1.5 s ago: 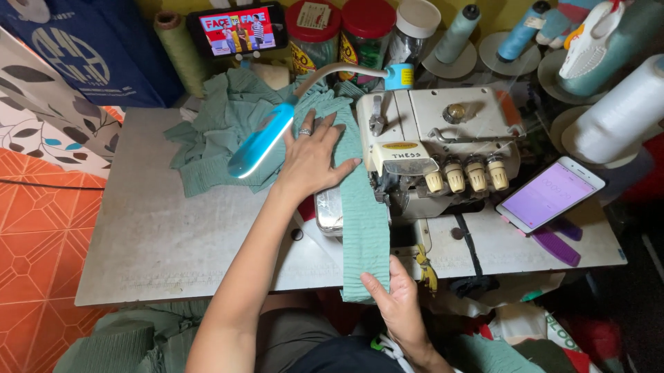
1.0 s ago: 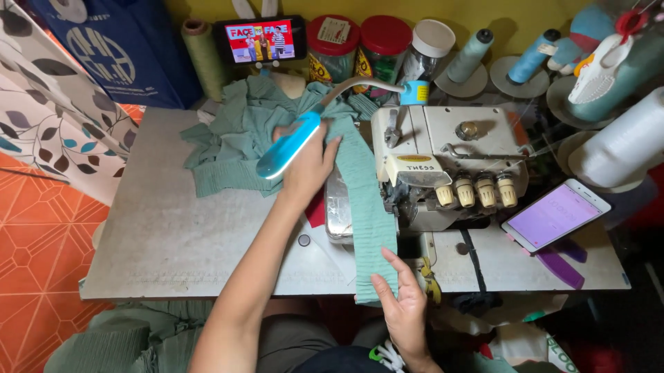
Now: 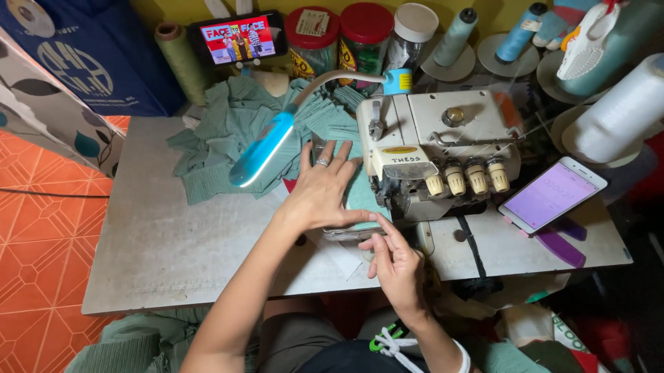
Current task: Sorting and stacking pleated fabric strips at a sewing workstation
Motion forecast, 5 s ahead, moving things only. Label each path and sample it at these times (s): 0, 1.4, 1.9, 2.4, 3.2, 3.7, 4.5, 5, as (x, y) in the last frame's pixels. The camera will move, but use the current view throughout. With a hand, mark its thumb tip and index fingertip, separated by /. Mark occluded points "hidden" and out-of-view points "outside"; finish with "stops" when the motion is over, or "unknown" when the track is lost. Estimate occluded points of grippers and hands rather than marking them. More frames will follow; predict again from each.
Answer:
green thread snips on white cord: (386, 336) hidden hidden hidden hidden (430, 332) (387, 317) (364, 313)
pleated green fabric strip: (355, 171) (395, 130) (395, 130) (395, 130) (395, 130) (395, 130) (338, 133) (330, 131)
left hand: (376, 216)/(359, 159) (289, 168)/(275, 144) (184, 254)/(144, 246) (230, 238)/(210, 218) (486, 372)/(497, 313) (417, 355)/(420, 352) (341, 139)/(348, 124) (347, 169)/(331, 169)
right hand: (376, 240)/(375, 215) (580, 227)/(576, 216) unknown

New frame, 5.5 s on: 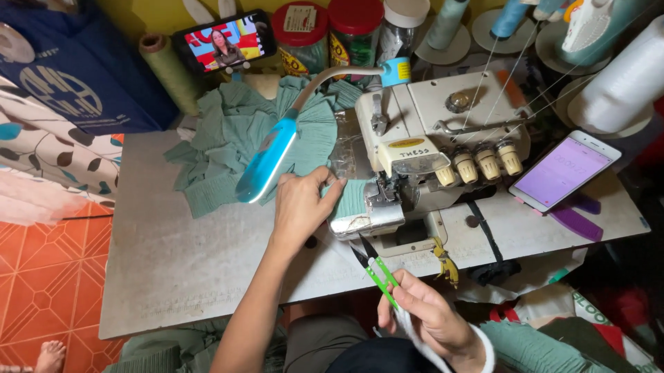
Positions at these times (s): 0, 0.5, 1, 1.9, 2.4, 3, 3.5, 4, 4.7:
green thread snips on white cord: (378, 271) (405, 232) (385, 196) (529, 273) (494, 276) (506, 320) outside outside outside
pleated green fabric strip: (330, 166) (327, 174) (318, 168) (324, 216) (319, 210) (390, 280) outside outside outside
pleated green fabric strip: hidden hidden hidden hidden hidden hidden hidden (344, 288) (398, 312)
left hand: (342, 180)/(329, 193) (343, 185)/(333, 196) (360, 201)/(349, 209) (337, 293)/(334, 301) (347, 299)/(338, 302) (419, 354)/(410, 358) outside outside/(421, 372) outside/(595, 357)
right hand: (394, 291)/(386, 293) (393, 250)/(405, 218) (385, 210)/(390, 197) (543, 267)/(532, 270) (529, 258)/(529, 256) (546, 298)/(538, 281) outside outside outside

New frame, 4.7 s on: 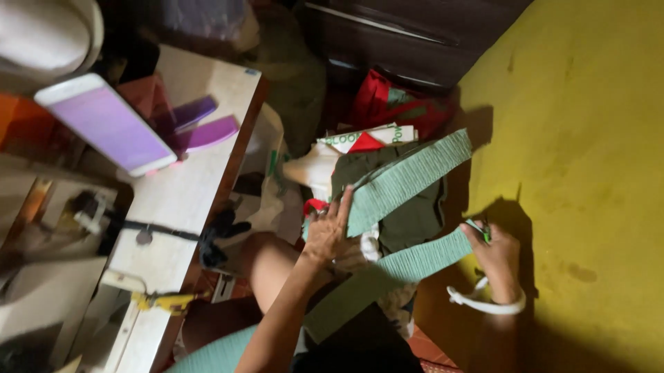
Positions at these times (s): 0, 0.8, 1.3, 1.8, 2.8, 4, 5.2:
green thread snips on white cord: (485, 232) (493, 225) (580, 250) (511, 193) (357, 263) (372, 256) (325, 260)
pleated green fabric strip: (399, 269) (389, 265) (429, 263) (403, 237) (383, 220) (379, 220) hidden
pleated green fabric strip: (213, 354) (213, 354) (213, 354) (202, 362) (182, 366) (223, 357) (382, 220)
left hand: (356, 246)/(348, 190) (337, 224)/(344, 173) (364, 303)/(368, 257) (248, 310)/(253, 314) (283, 269)/(280, 269) (301, 335)/(303, 296) (282, 269)/(275, 291)
right hand: (466, 227)/(478, 233) (473, 220)/(484, 221) (544, 232)/(551, 233) (504, 180)/(510, 197) (348, 264)/(358, 249) (352, 259)/(360, 266) (323, 273)/(332, 258)

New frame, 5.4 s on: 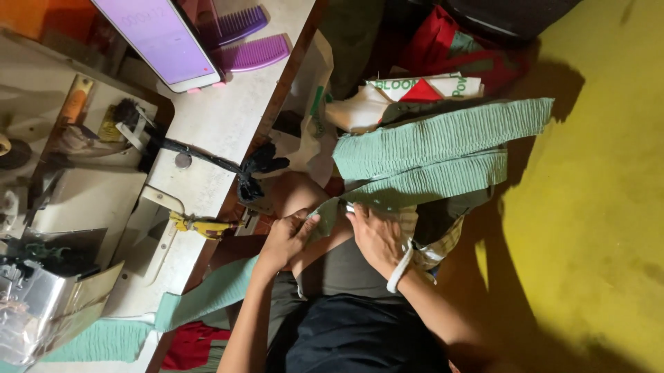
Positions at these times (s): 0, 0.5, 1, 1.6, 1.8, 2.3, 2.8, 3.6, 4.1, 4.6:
green thread snips on white cord: (351, 208) (354, 211) (370, 219) (559, 163) (544, 157) (364, 211) (357, 204) (551, 158) (399, 206) (348, 204)
pleated green fabric strip: (226, 284) (227, 282) (241, 281) (447, 185) (438, 180) (425, 178) (431, 175) hidden hidden hidden
pleated green fabric strip: (99, 342) (99, 342) (99, 342) (266, 282) (234, 279) (234, 299) (234, 299) (437, 181) (423, 180) (433, 175)
pleated green fabric strip: hidden hidden hidden hidden hidden (122, 356) (122, 356) (218, 301) (234, 293) (233, 297)
left hand: (320, 217)/(308, 234) (320, 219)/(309, 235) (347, 236)/(350, 245) (292, 232)/(292, 247) (308, 212)/(300, 227) (321, 208)/(317, 226) (318, 212)/(316, 230) (306, 219)/(298, 233) (321, 206)/(317, 210) (326, 210)/(320, 222)
right hand: (346, 218)/(357, 208) (354, 221)/(361, 210) (351, 223)/(354, 222) (540, 151)/(552, 168) (525, 146)/(543, 162) (364, 221)/(371, 208) (354, 215)/(363, 199) (539, 148)/(546, 161) (392, 210)/(402, 201) (347, 214)/(357, 202)

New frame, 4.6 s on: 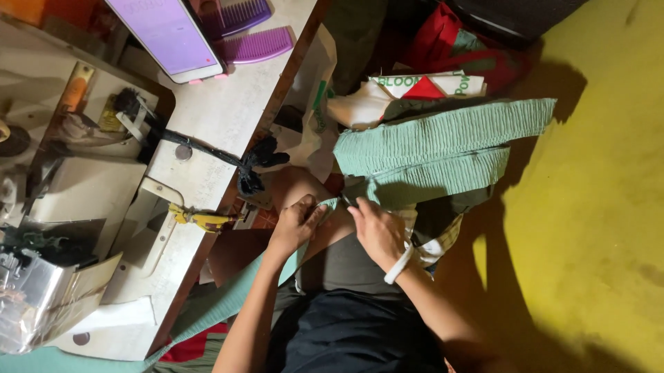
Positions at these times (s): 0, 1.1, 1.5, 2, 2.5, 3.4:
green thread snips on white cord: (350, 203) (554, 150) (357, 207) (355, 209) (363, 219) (546, 154)
pleated green fabric strip: (233, 295) (437, 181) (430, 179) (430, 181) (430, 180) hidden
pleated green fabric strip: hidden (219, 293) (225, 282) (223, 288) (230, 289) (430, 182)
left hand: (327, 209)/(321, 221) (320, 209)/(308, 220) (327, 210)/(322, 215) (325, 209)/(321, 218) (341, 222)/(342, 235) (324, 209)/(312, 218)
right hand: (348, 213)/(359, 201) (538, 138)/(572, 143) (355, 221)/(367, 209) (355, 223)/(365, 211) (344, 230)/(347, 213) (533, 146)/(566, 151)

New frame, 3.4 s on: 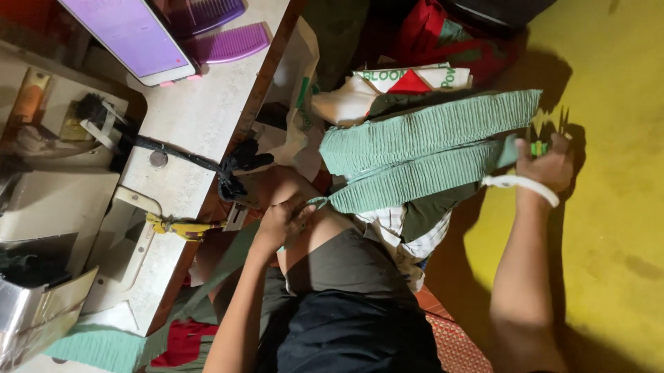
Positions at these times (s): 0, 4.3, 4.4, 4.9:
green thread snips on white cord: (536, 145) (346, 246) (365, 254) (365, 254)
pleated green fabric strip: hidden (285, 247) (320, 260) (320, 260)
white fabric scrap: (112, 316) outside (132, 370) (392, 224)
left hand: (313, 208)/(302, 218) outside outside (329, 257)/(337, 244)
right hand: (523, 137)/(556, 141) (310, 292)/(304, 273) (316, 328)/(305, 275) (460, 230)/(460, 225)

